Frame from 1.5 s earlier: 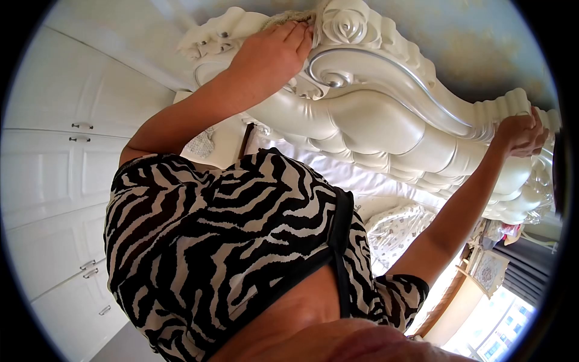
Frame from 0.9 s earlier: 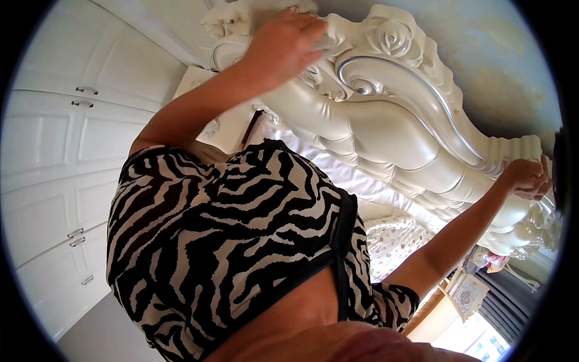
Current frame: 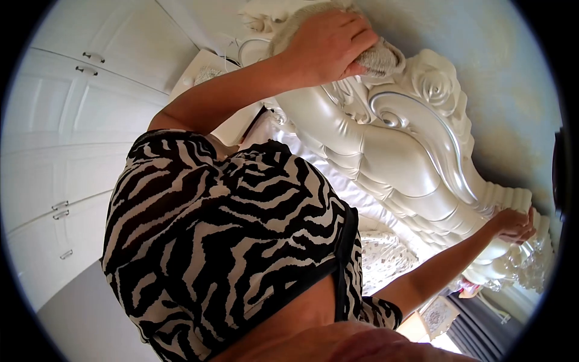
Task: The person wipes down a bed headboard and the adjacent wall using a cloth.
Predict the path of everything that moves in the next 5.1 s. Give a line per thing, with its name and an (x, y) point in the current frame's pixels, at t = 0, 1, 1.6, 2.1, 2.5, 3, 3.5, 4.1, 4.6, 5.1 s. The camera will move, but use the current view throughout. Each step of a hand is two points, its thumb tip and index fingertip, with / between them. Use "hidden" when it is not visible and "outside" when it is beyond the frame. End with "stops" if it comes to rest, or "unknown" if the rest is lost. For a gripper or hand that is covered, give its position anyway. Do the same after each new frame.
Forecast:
beige cleaning cloth: (353, 43) (268, 38) (343, 72) (369, 100) (352, 122) (361, 138) (393, 203) (368, 216) (379, 192) (367, 193)
left hand: (357, 70)/(371, 41) (261, 19)/outside (342, 87)/(353, 78) (375, 88)/(387, 74) (342, 117)/(362, 112) (348, 136)/(362, 121) (368, 53)/(378, 41) (368, 44)/(366, 36) stops
right hand: (528, 220)/(530, 206) (527, 225)/(528, 208) (528, 222)/(528, 203) (528, 224)/(528, 206) (527, 225)/(527, 205) (417, 180)/(453, 167) (437, 217)/(420, 196) (398, 206)/(380, 191) (406, 185)/(384, 167) (401, 206)/(382, 168)

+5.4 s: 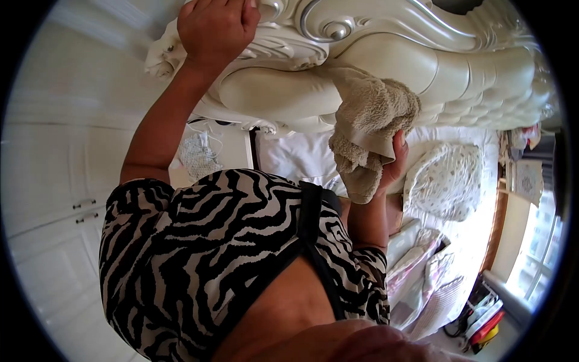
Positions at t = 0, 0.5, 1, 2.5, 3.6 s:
beige cleaning cloth: (371, 127) (327, 198) (323, 163) (418, 7) (420, 2)
left hand: outside (107, 53)/(122, 20) (82, 42)/(89, 30) outside outside
right hand: (406, 135)/(376, 102) (349, 226)/(366, 186) (373, 157)/(366, 121) (390, 14)/outside (403, 11)/(403, 0)

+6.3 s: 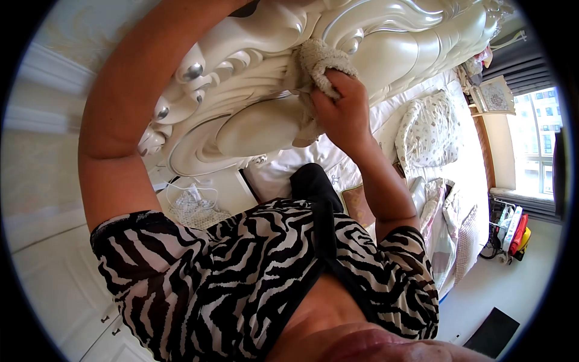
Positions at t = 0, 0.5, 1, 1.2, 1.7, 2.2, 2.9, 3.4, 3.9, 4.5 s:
beige cleaning cloth: hidden hidden hidden (362, 117) (350, 98) (383, 76) (363, 86) (329, 54) (317, 56) (315, 63)

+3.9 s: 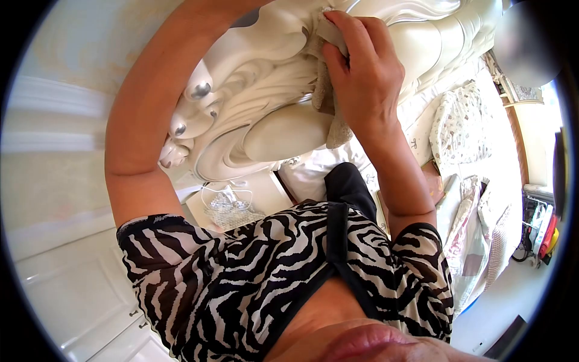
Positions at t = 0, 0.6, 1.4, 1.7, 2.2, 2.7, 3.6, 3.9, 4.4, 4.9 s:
beige cleaning cloth: (327, 59) (328, 65) (325, 60) (331, 58) (329, 49) (327, 49) (325, 64) (322, 55) (352, 83) (328, 105)
right hand: (329, 45)/(331, 15) (324, 65)/(324, 40) (318, 54)/(334, 38) (322, 50)/(340, 36) (327, 36)/(343, 20) (333, 25)/(345, 10) (320, 64)/(335, 50) (321, 57)/(334, 41) (350, 60)/(367, 47) (330, 94)/(332, 84)

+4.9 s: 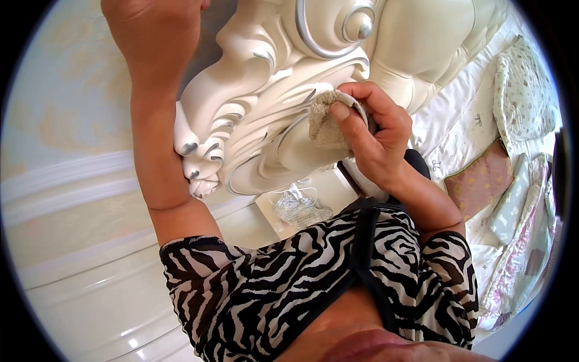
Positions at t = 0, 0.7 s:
beige cleaning cloth: (333, 122) (300, 106)
right hand: (332, 108)/(333, 94) (310, 118)/(291, 84)

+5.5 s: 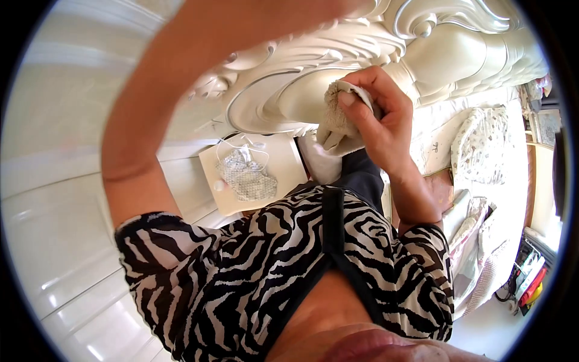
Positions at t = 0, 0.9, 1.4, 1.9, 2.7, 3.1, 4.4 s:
beige cleaning cloth: (342, 119) (296, 131) (320, 100) (323, 97) (337, 91) (303, 110) (222, 109)
left hand: outside (263, 91)/(253, 78) (289, 36)/(311, 30) (300, 58)/(312, 44) (316, 43)/(322, 28) (265, 95)/(274, 77) (157, 87)/(144, 73)
right hand: (342, 97)/(339, 84) (324, 137)/(313, 110) (325, 104)/(327, 64) (328, 107)/(326, 69) (342, 93)/(339, 52) (322, 122)/(310, 88) (263, 65)/(251, 48)

